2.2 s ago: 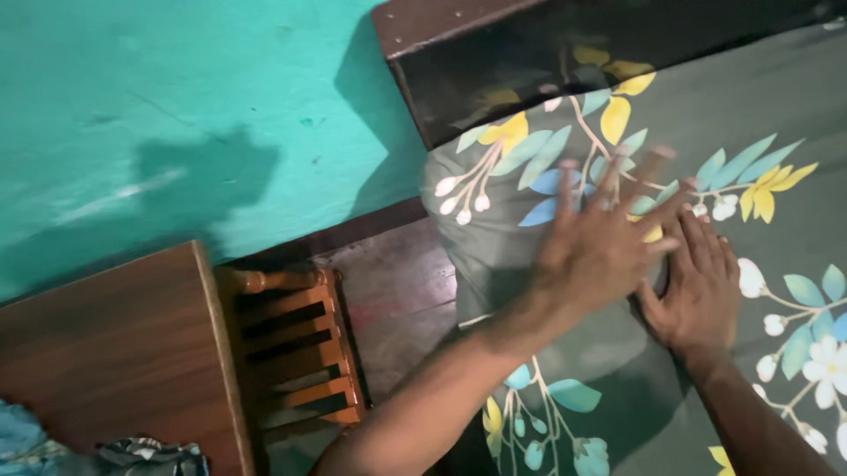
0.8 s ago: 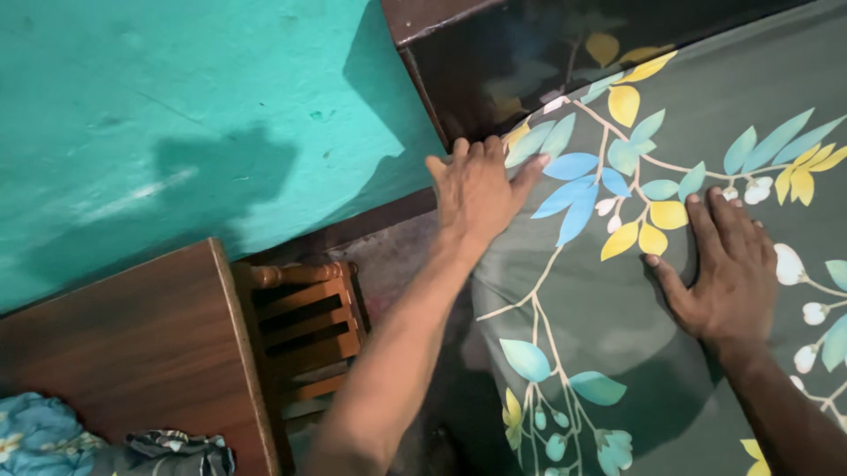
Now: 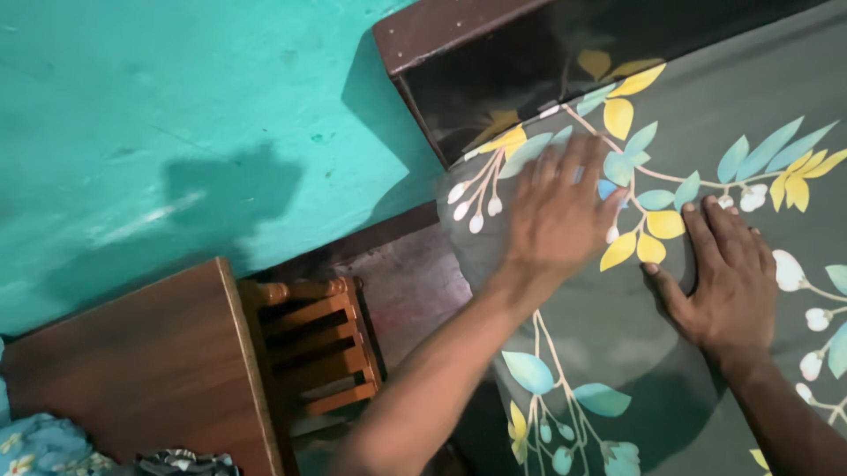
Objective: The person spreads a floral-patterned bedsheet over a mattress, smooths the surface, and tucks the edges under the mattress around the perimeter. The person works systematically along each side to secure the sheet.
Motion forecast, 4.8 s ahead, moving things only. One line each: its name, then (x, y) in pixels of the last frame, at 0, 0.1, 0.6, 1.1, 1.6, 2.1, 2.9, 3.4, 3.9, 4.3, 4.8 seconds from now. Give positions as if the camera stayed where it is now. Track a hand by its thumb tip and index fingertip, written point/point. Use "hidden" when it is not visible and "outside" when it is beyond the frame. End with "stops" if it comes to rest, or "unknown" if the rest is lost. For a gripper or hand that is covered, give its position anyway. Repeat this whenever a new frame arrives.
grey-green floral bedsheet: (655, 258) (665, 263) (683, 289) (642, 310) (636, 361) (652, 376) (743, 362) (717, 273) (805, 215) (787, 145) outside
left hand: (622, 195)/(595, 137) (642, 174)/(615, 100) (556, 178)/(526, 168) (492, 213)/(438, 175) (555, 223)/(513, 176) (551, 212)/(527, 172) (629, 236)/(607, 198) (604, 145)/(581, 103) (589, 112)/(565, 72) (568, 91)/(556, 57) (537, 91)/(511, 58)
right hand: (647, 266)/(692, 206) (653, 270)/(699, 210) (655, 295)/(699, 231) (661, 295)/(714, 232) (721, 259)/(737, 232) (683, 273)/(737, 218) (782, 329)/(830, 289) (717, 229)/(761, 172) (701, 177)/(721, 127) (655, 159)/(703, 113) (645, 143)/(672, 82)

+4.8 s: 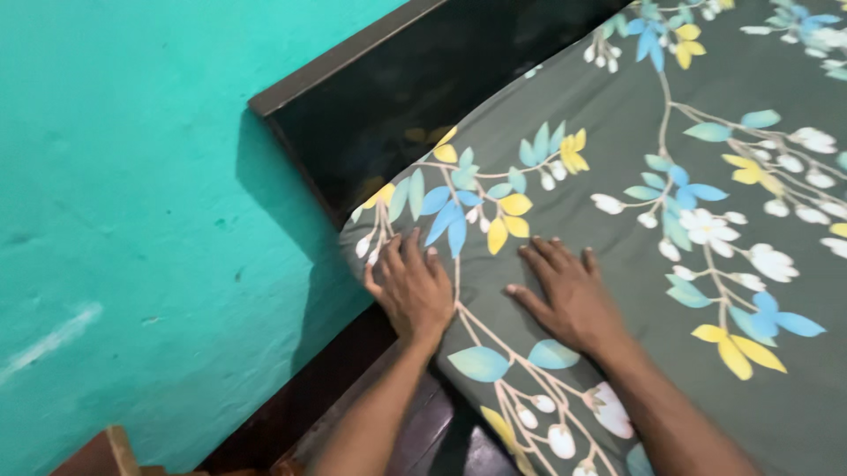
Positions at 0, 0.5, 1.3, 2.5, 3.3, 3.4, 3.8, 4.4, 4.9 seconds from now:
grey-green floral bedsheet: (648, 225) (633, 190) (619, 208) (616, 210) (686, 239) (686, 244) (664, 240) stops
left hand: (432, 253)/(412, 230) (419, 254)/(398, 233) (436, 245)/(398, 233) (450, 240)/(413, 211) (469, 356)/(455, 299) (476, 370)/(459, 308) (466, 327)/(455, 316) (476, 333)/(483, 345) (415, 240)/(404, 271)
right hand: (512, 292)/(526, 248) (498, 281)/(507, 238) (492, 402)/(458, 329) (458, 388)/(448, 329) (486, 339)/(498, 295) (491, 340)/(496, 281) (535, 368)/(501, 332) (591, 446)/(566, 409) (607, 450)/(563, 388)

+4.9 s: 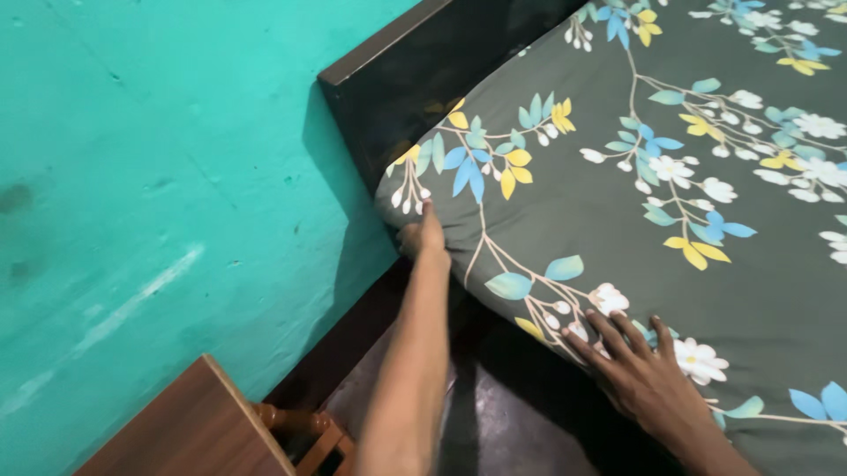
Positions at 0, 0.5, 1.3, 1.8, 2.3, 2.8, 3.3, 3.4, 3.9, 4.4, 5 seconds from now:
grey-green floral bedsheet: (655, 198) (662, 197) (695, 225) (720, 223) (731, 238) (708, 239) (706, 245) (704, 249) (723, 259) (694, 241) (672, 216)
left hand: (428, 198)/(415, 230) (399, 216)/(403, 228) (537, 343)/(549, 296) (555, 329)/(550, 316) (561, 336)/(559, 336) (552, 328)/(551, 339) (559, 337)/(548, 356) (563, 335)/(554, 353) (566, 330)/(561, 338) (512, 276)/(524, 282) (468, 225)/(473, 230)
right hand: (595, 376)/(561, 321) (608, 391)/(571, 335) (605, 401)/(560, 358) (568, 383)/(559, 386) (597, 386)/(592, 379) (608, 379)/(604, 376) (588, 392)/(572, 393) (589, 381)/(566, 383) (644, 346)/(598, 344) (629, 338)/(625, 350) (620, 406)/(645, 364)

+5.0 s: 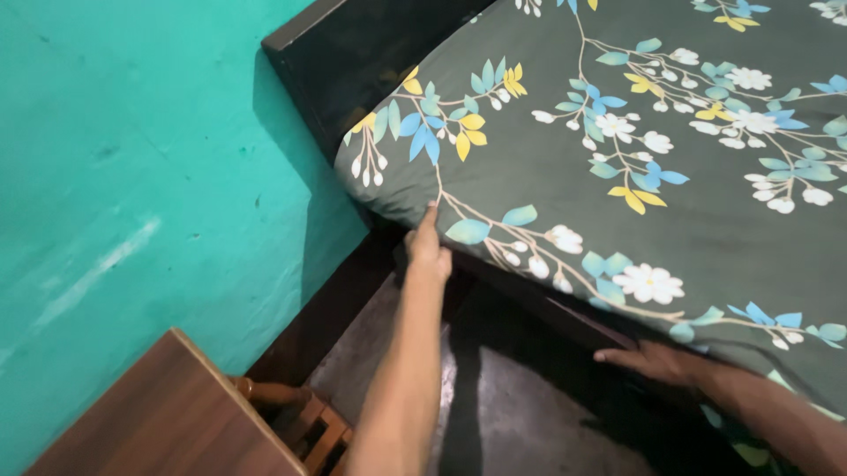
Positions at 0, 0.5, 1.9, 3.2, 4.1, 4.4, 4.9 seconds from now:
grey-green floral bedsheet: (629, 165) (625, 159) (574, 136) (663, 159) outside outside (845, 264)
left hand: (432, 202)/(438, 206) (391, 209)/(393, 217) (346, 180)/(353, 199) (429, 170)/(388, 152) (583, 258)/(571, 224) (579, 257)/(566, 222) (661, 285)/(657, 247)
right hand: (600, 356)/(620, 312) (626, 376)/(631, 333) (557, 334)/(534, 293) (561, 332)/(558, 279) (735, 338)/(772, 296) (837, 459)/outside outside

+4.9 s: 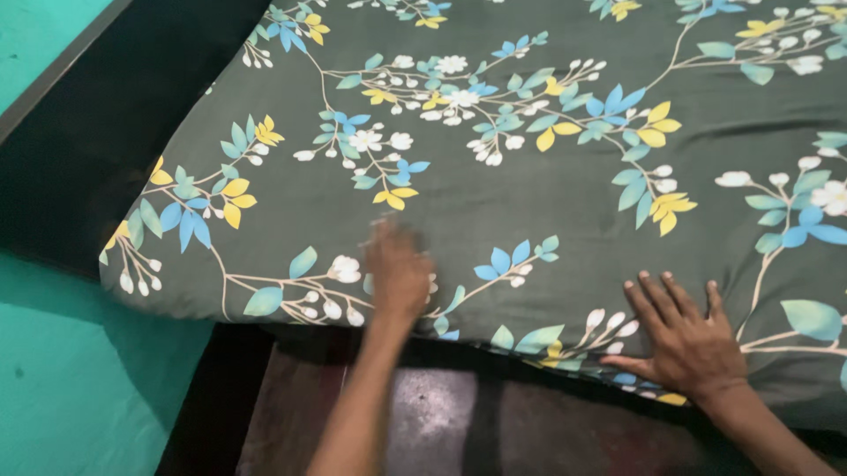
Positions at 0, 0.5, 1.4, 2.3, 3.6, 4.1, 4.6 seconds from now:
grey-green floral bedsheet: (516, 178) (531, 176) (612, 199) (515, 190) (490, 178) (471, 168) (422, 153)
left hand: (428, 254)/(412, 226) (559, 313)/(535, 248) (529, 293)/(521, 275) (570, 351)/(545, 328) (398, 291)/(382, 245) (386, 336)/(388, 274) (463, 243)/(440, 212)
right hand: (605, 361)/(630, 282) (604, 353)/(635, 279) (615, 337)/(630, 300) (660, 301)/(638, 267) (738, 358)/(689, 321) (465, 279)/(458, 244) (446, 324)/(444, 257)

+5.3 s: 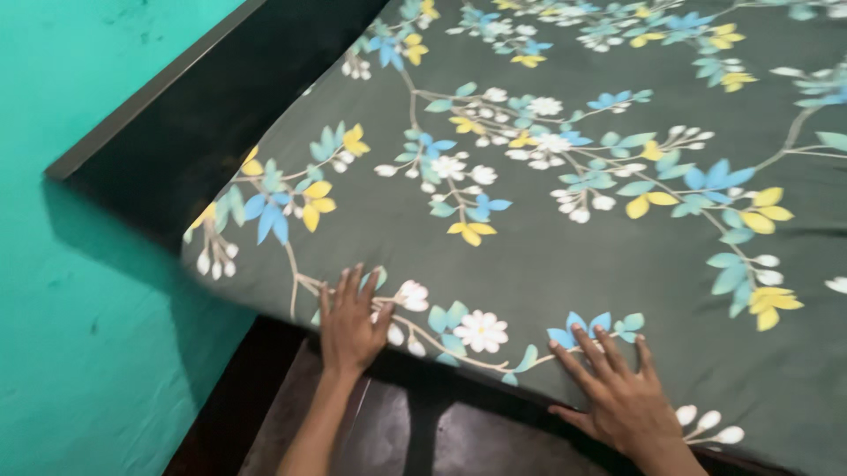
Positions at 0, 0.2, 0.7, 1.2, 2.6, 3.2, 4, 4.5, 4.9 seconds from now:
grey-green floral bedsheet: (556, 212) (592, 218) (703, 248) (802, 294) outside outside (802, 310) (798, 284) (808, 287)
left hand: (392, 301)/(375, 266) (388, 318)/(374, 281) (383, 287)/(359, 268) (706, 364)/(702, 317) outside outside outside outside outside
right hand: (551, 407)/(553, 336) (554, 420)/(557, 348) (589, 425)/(600, 366) outside outside outside outside outside outside

